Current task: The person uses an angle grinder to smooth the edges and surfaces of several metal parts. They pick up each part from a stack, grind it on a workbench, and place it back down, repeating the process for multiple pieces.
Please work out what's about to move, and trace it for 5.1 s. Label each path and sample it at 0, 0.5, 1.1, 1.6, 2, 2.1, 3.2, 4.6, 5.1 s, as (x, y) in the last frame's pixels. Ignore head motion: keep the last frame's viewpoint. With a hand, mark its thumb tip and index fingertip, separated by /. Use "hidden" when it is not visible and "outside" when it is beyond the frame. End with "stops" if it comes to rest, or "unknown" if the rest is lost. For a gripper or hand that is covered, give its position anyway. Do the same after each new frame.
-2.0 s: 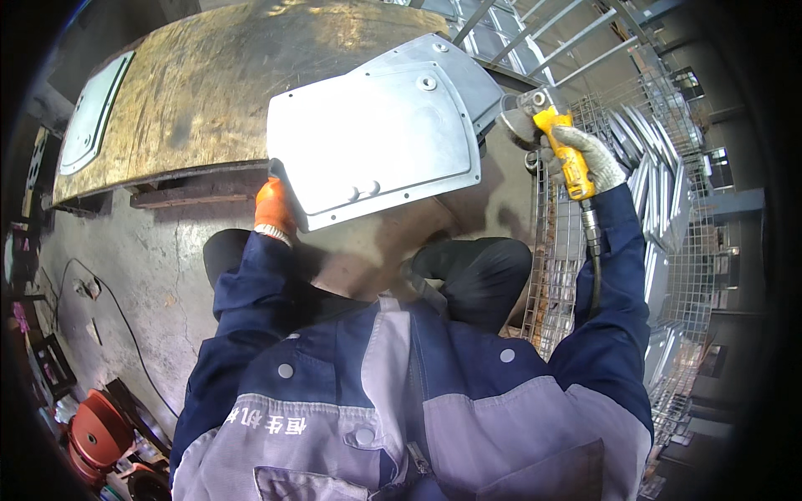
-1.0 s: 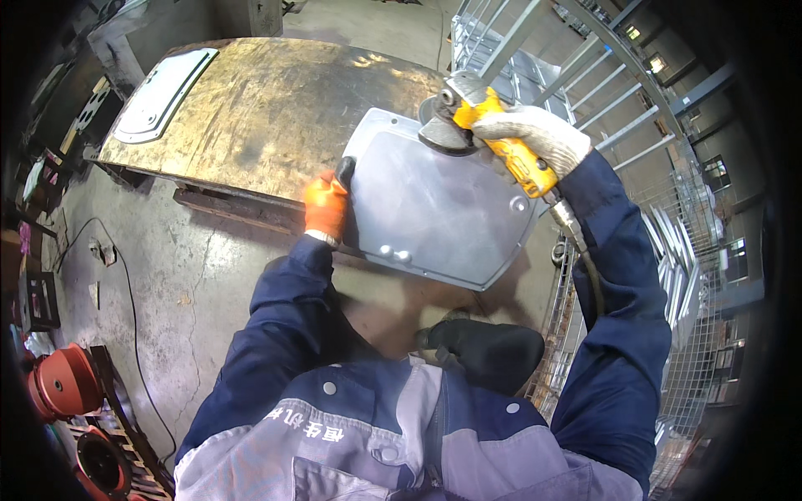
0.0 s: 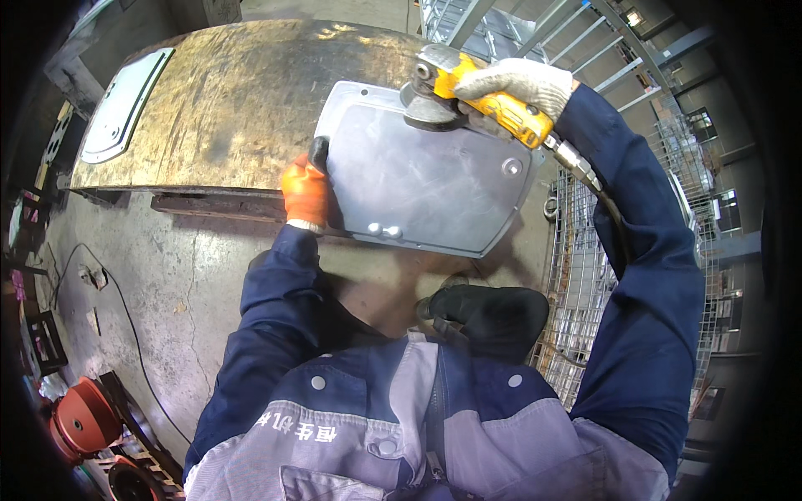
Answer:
yellow angle grinder: (471, 94) (545, 131) (593, 179) (553, 175) (540, 227) (535, 248) (476, 294) (569, 223) (641, 289)
silver metal cover plate: (421, 170) (414, 170) (407, 171) (396, 173) (395, 172) (392, 170) (421, 191) (427, 174) (420, 123)
left hand: (319, 145)/(326, 157) (308, 146)/(318, 152) (306, 140)/(312, 149) (298, 141)/(303, 152) (301, 144)/(298, 155) (302, 153)/(295, 157) (325, 164)/(342, 171) (362, 175)/(384, 174) (330, 107)/(329, 70)
right hand: (455, 91)/(462, 102) (539, 128)/(536, 140) (597, 173)/(581, 179) (556, 170)/(539, 178) (545, 226)/(528, 232) (540, 247)/(524, 252) (467, 317)/(464, 299) (580, 237)/(553, 219) (648, 303)/(630, 276)

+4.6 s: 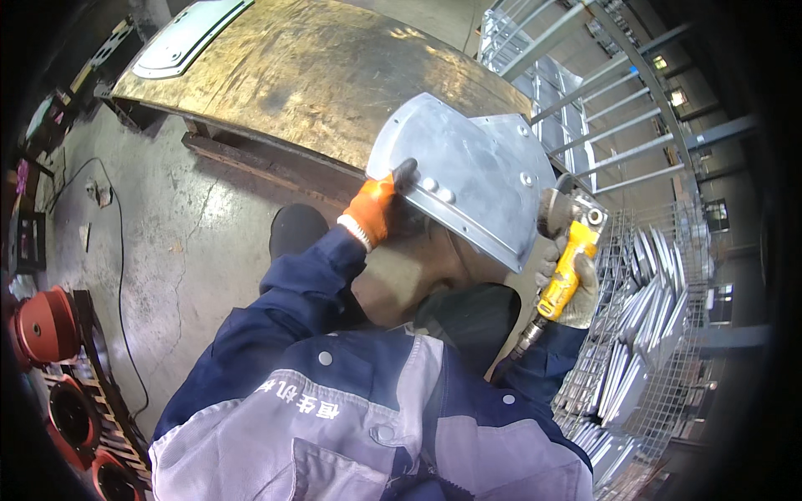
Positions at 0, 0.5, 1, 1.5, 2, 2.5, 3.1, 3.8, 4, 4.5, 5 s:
yellow angle grinder: (578, 245) (630, 319) (599, 310) (608, 256) (633, 222) (597, 143) (578, 153) (545, 178) (536, 203) (518, 236) (504, 251)
silver metal cover plate: (461, 178) (467, 113) (425, 94) (455, 119) (432, 112) (413, 102) (397, 88) (363, 80) (333, 76) (257, 122) (270, 137)
left hand: (405, 161)/(422, 168) (413, 84)/(423, 55) (485, 12)/(487, 6) (522, 71)/(505, 55) (430, 56)/(427, 42) (414, 41)/(410, 26) (394, 26)/(380, 14) (308, 5)/(311, 9) (261, 2)/(269, 10) (163, 91)/(183, 104) (191, 154)/(216, 145)
right hand: (585, 259)/(564, 239) (635, 332)/(622, 306) (600, 321)/(589, 299) (607, 267)/(593, 247) (621, 251)/(608, 225) (581, 179)/(567, 147) (564, 174)/(553, 158) (537, 186)/(525, 180) (531, 202)/(518, 200) (519, 244)/(504, 234) (508, 261)/(489, 251)

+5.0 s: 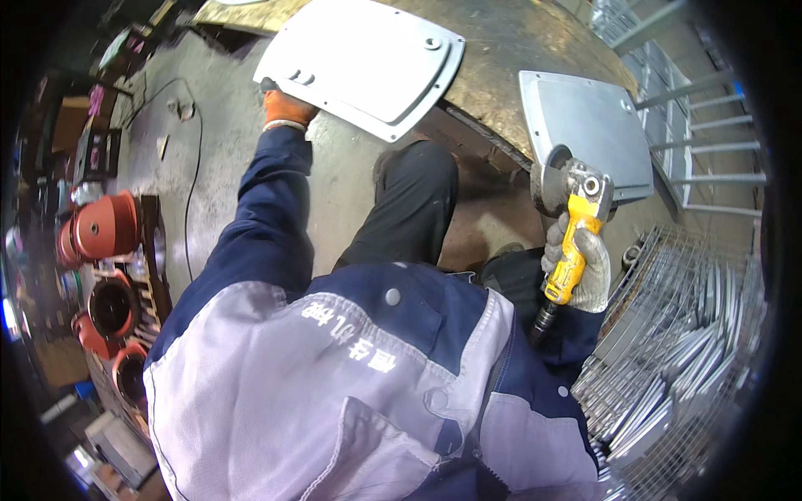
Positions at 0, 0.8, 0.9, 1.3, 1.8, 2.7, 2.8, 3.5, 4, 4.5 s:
yellow angle grinder: (581, 222) (568, 263) (569, 265) (552, 272) (546, 264) (572, 299) (575, 304) (570, 313) (572, 316) (580, 306)
silver metal cover plate: (361, 63) (364, 49) (363, 56) (337, 81) (345, 76) outside stops
left hand: (274, 70)/(302, 65) (340, 66)/(362, 41) (359, 79)/(345, 59) (275, 100)/(295, 95) (284, 106)/(306, 99) (391, 19)/(379, 1) (398, 26)/(381, 8) (521, 172)/(526, 190) (546, 177)/(554, 190) (492, 115)/(491, 120)
right hand: (584, 233)/(567, 217) (581, 272)/(558, 262) (579, 275)/(557, 265) (560, 282)/(542, 274) (552, 274)/(534, 267) (577, 309)/(561, 297) (579, 315)/(565, 300) (568, 318)/(559, 307) (563, 322)/(560, 310) (568, 305)/(570, 296)

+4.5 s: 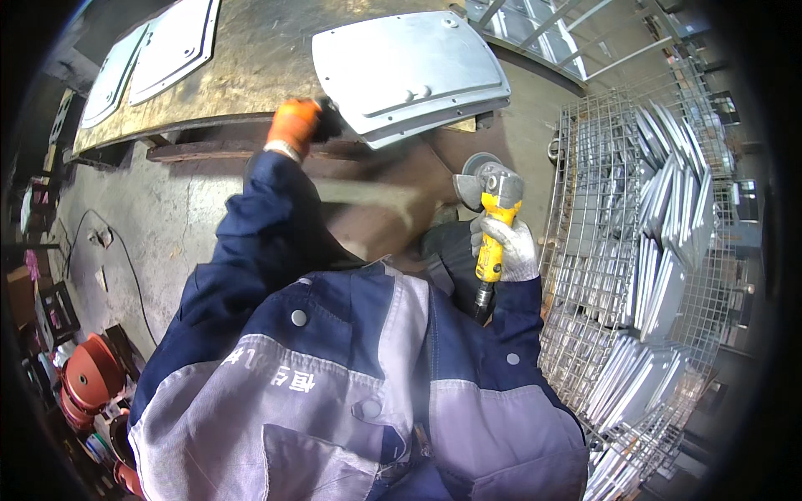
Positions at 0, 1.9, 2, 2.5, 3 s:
yellow angle grinder: (497, 217) (511, 132) (517, 132) (492, 135) (407, 128)
left hand: (322, 100)/(326, 104) (511, 163)/(517, 167) (516, 160)/(520, 164) (504, 178)/(512, 174) (423, 169)/(434, 167)
right hand: (483, 223)/(483, 214) (497, 136)/(497, 135) (503, 133)/(504, 134) (481, 145)/(480, 142) (397, 142)/(398, 139)

